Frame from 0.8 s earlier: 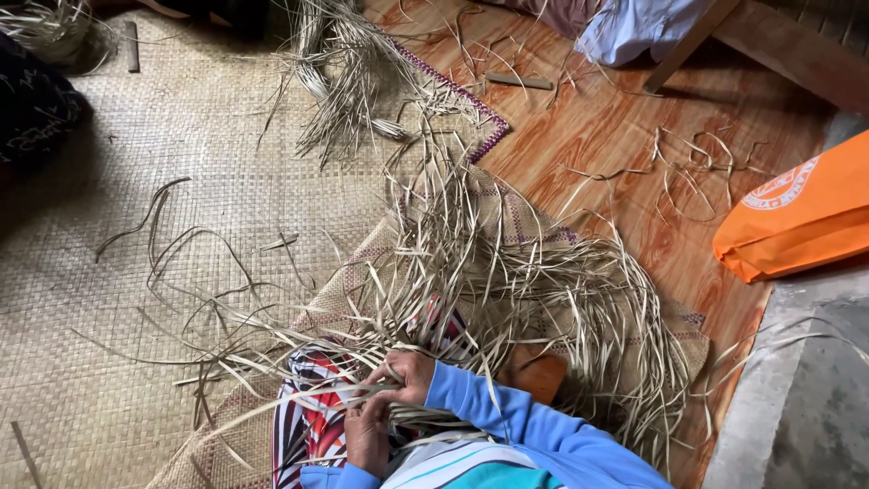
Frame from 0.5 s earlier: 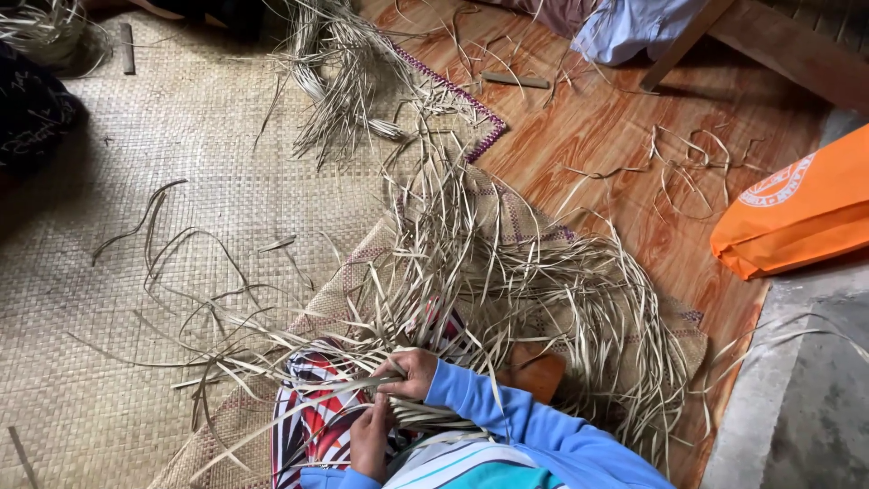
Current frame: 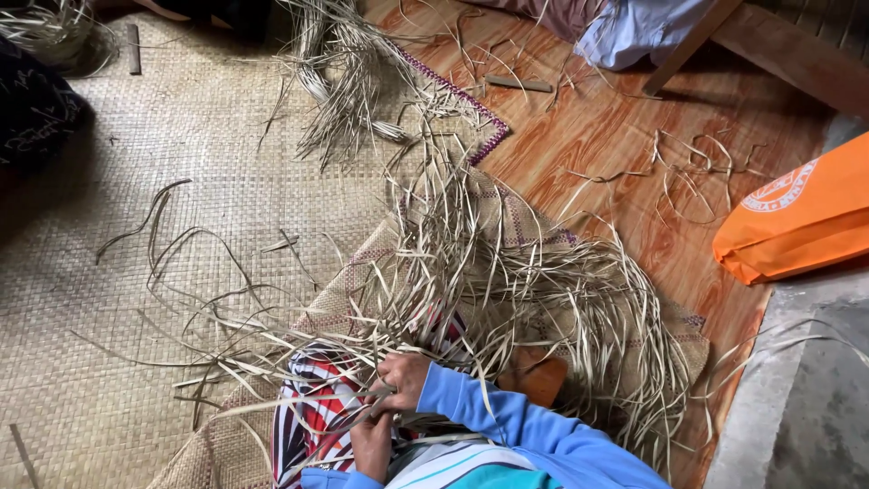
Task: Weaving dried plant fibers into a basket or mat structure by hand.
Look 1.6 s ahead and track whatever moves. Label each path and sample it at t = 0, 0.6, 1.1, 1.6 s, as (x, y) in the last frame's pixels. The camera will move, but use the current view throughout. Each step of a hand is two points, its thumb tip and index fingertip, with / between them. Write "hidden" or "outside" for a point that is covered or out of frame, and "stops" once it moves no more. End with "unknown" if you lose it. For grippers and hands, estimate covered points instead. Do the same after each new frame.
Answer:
left hand: (389, 415)/(391, 405) (386, 399)/(389, 391) (385, 395)/(385, 385) (374, 385)/(374, 370)
right hand: (372, 412)/(370, 397) (378, 393)/(390, 385) (393, 402)/(381, 393) (401, 391)/(396, 383)

